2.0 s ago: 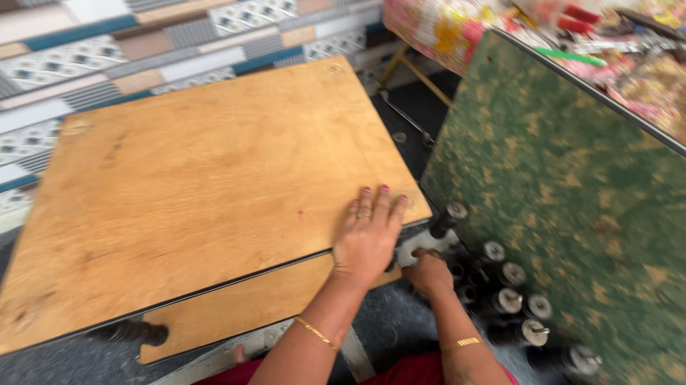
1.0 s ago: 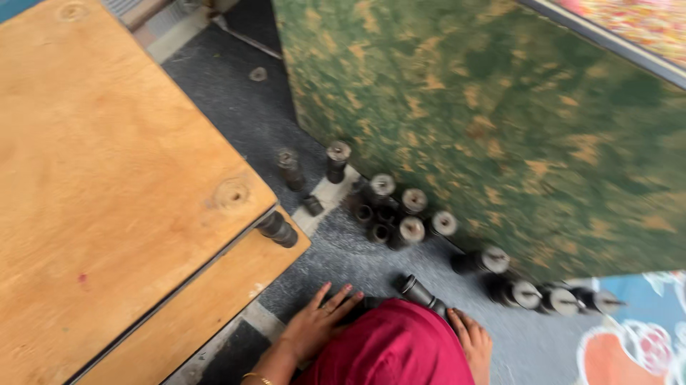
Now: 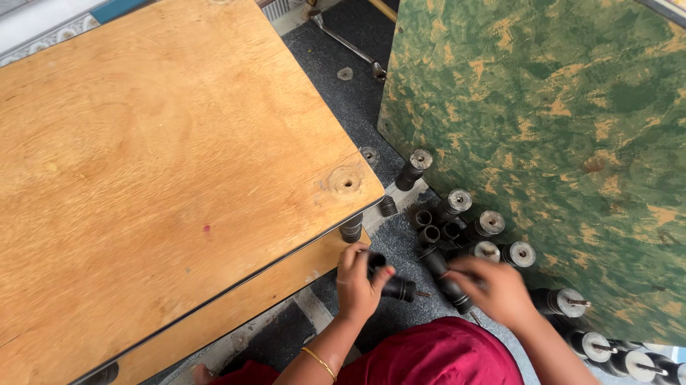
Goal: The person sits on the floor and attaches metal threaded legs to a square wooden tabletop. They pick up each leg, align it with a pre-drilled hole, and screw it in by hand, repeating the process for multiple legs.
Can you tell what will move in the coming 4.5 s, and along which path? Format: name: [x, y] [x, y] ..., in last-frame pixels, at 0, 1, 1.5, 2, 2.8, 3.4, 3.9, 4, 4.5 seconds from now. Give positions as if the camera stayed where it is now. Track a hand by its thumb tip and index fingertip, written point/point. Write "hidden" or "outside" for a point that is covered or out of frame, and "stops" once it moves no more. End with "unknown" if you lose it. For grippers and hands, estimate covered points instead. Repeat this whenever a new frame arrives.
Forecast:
wooden tabletop panel: [166, 176] [166, 176] [166, 176] [166, 176] [101, 195] [118, 188] [128, 172] [126, 173] [120, 187]
black threaded leg with bolt: [388, 286] [565, 173] [531, 178] [364, 106] [334, 116] [333, 107] [320, 88] [323, 94] [331, 112]
small black tube cap: [375, 263] [410, 252] [387, 246] stops
left hand: [395, 271]/[373, 260] [424, 254]/[404, 238] [361, 260]/[337, 239] [339, 207]/[339, 181] [341, 212]/[345, 183] [350, 211]/[352, 188] [338, 214]/[348, 189] [343, 213]/[349, 188] [335, 219]/[345, 195]
right hand: [448, 285]/[450, 270] [576, 169]/[552, 158] [560, 168]/[530, 159] [313, 131]/[326, 95] [282, 141]/[292, 116] [285, 132]/[289, 108] [277, 118]/[289, 99] [278, 126]/[290, 104] [282, 132]/[300, 112]

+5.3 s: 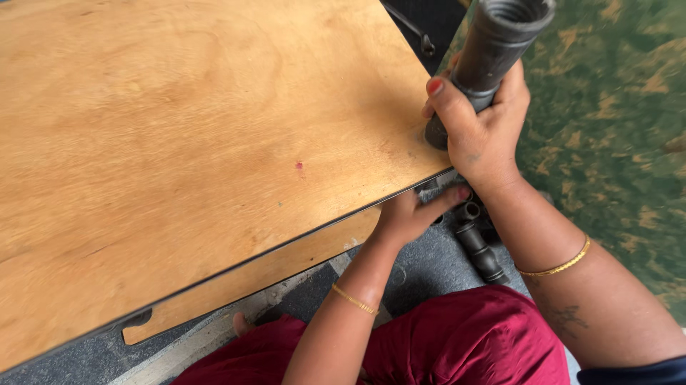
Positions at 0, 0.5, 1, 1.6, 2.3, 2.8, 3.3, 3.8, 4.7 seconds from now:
wooden tabletop panel: [198, 139] [183, 145] [138, 155] [109, 160] [88, 151] [104, 165] [110, 153] [106, 163] [22, 179]
black threaded leg with bolt: [480, 71] [495, 89] [495, 96] [467, 84] [479, 83] [484, 84] [477, 88] [484, 90] [482, 76]
left hand: [454, 195]/[442, 163] [279, 228]/[277, 206] [270, 241]/[263, 217] [232, 234]/[213, 203] [248, 230]/[238, 211] [255, 238]/[251, 221] [257, 228]/[261, 198] [260, 230]/[273, 199] [240, 218]/[266, 196]
right hand: [437, 82]/[463, 64] [453, 103]/[484, 65] [444, 129]/[482, 77] [430, 138]/[451, 122] [440, 135]/[456, 119] [439, 146]/[457, 123] [431, 151]/[451, 123] [435, 145]/[448, 125] [443, 129]/[459, 127]

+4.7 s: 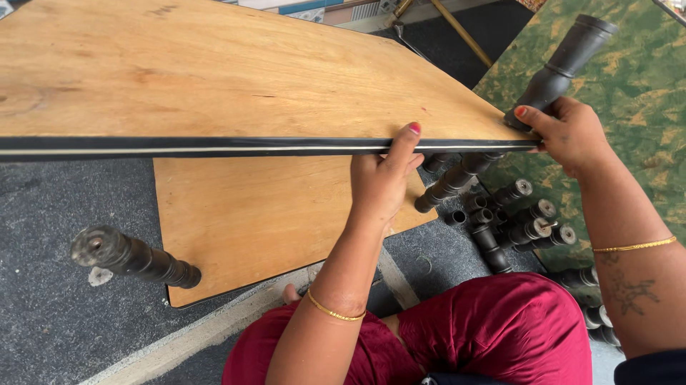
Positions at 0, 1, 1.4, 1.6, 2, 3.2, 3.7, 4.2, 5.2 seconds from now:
wooden tabletop panel: [236, 75] [316, 84] [318, 97] [327, 87] [373, 75] [457, 57] stops
black threaded leg with bolt: [555, 75] [582, 91] [578, 98] [576, 101] [567, 98] [572, 100] stops
left hand: [414, 125]/[412, 124] [384, 174]/[391, 166] [377, 186]/[382, 181] [389, 191]/[418, 211] [537, 191]/[529, 185] [589, 133]/[555, 83] [575, 131]/[561, 85] [568, 141]/[562, 92] [572, 134]/[566, 88]
right hand: [520, 110]/[526, 114] [533, 131]/[521, 136] unknown

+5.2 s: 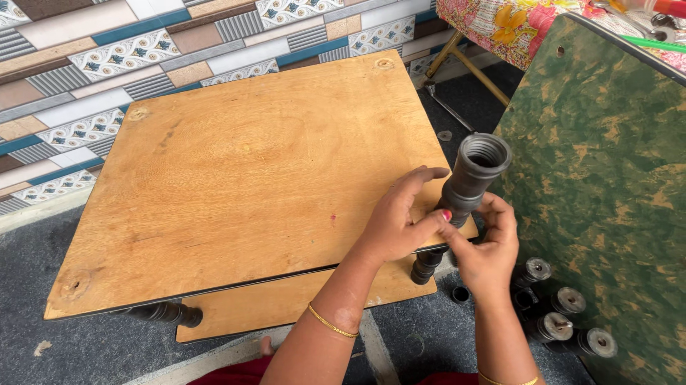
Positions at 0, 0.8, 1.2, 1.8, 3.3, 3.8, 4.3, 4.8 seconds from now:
left hand: [453, 219]/[446, 170] [435, 224]/[444, 176] stops
right hand: [445, 224]/[476, 189] [437, 221]/[475, 193] [434, 223]/[477, 190] [442, 229]/[477, 186] [441, 228]/[475, 188] [438, 223]/[473, 189] [433, 221]/[470, 188] [430, 220]/[476, 192]

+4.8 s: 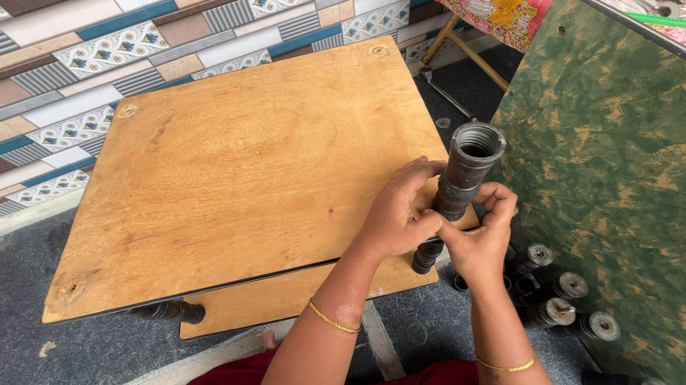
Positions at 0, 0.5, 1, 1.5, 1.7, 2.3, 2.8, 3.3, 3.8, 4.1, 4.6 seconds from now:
right hand: [433, 213]/[479, 183] [434, 218]/[478, 179] [440, 222]/[481, 174] [444, 222]/[482, 174] [437, 218]/[480, 179] [436, 217]/[484, 181] [440, 220]/[477, 176] stops

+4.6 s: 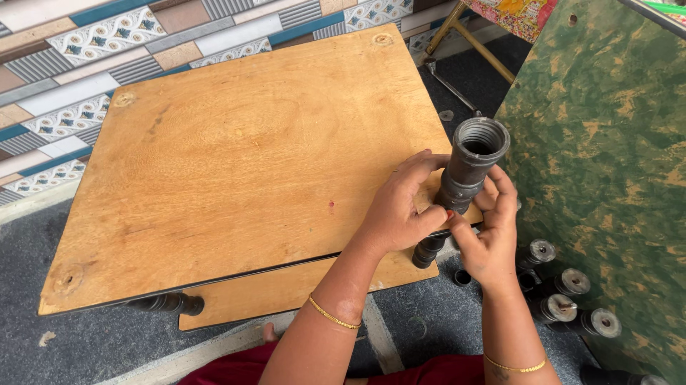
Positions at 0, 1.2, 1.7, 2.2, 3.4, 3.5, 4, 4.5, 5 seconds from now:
right hand: [449, 218]/[490, 171] [438, 211]/[502, 168] [442, 208]/[495, 174] [444, 212]/[498, 171] [451, 218]/[497, 162] [452, 216]/[495, 166] [449, 215]/[495, 167] [446, 216]/[494, 171] [445, 212]/[498, 184]

